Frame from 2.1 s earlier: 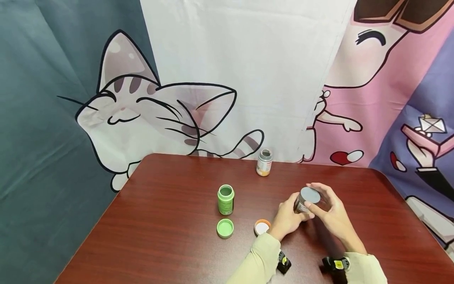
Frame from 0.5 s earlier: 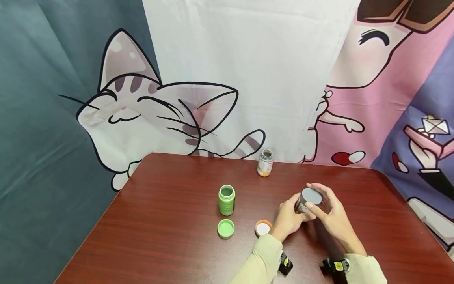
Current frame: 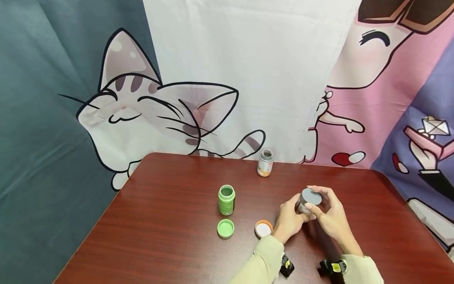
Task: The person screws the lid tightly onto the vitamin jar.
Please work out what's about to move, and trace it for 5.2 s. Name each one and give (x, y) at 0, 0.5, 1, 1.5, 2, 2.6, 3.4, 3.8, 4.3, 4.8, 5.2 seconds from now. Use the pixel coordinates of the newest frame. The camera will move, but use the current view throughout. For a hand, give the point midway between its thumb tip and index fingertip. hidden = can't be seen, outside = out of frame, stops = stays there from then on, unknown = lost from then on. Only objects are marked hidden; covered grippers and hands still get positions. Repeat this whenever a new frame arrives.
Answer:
left hand: (314, 207) (314, 209) (314, 209) (314, 208) (314, 208) (310, 209) (274, 181) (269, 169) (267, 163) stops
right hand: (310, 198) (313, 197) (313, 198) (314, 199) (313, 198) (312, 198) (295, 203) (282, 218) (268, 227) (266, 219) (272, 217)

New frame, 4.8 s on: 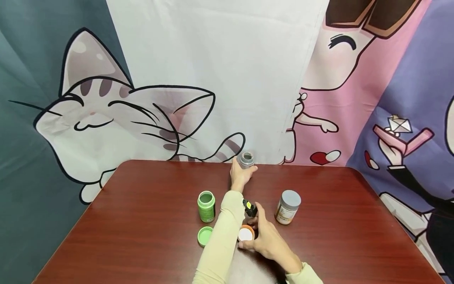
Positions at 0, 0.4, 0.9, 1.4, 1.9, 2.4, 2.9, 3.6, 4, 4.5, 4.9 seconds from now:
small silver vitamin jar: (246, 163) (246, 163) (248, 169) (251, 183) (253, 195) (251, 204) stops
grey lid with orange inner rim: (246, 234) (250, 232) (260, 232) (267, 234) (267, 228) (266, 218) (268, 212) (256, 198) (250, 199) stops
left hand: (246, 161) (247, 163) (249, 169) (254, 183) (255, 198) (253, 207) stops
right hand: (247, 223) (253, 221) (258, 225) (263, 228) (266, 227) (264, 218) (266, 210) (257, 191) (243, 196) (247, 195) (247, 195)

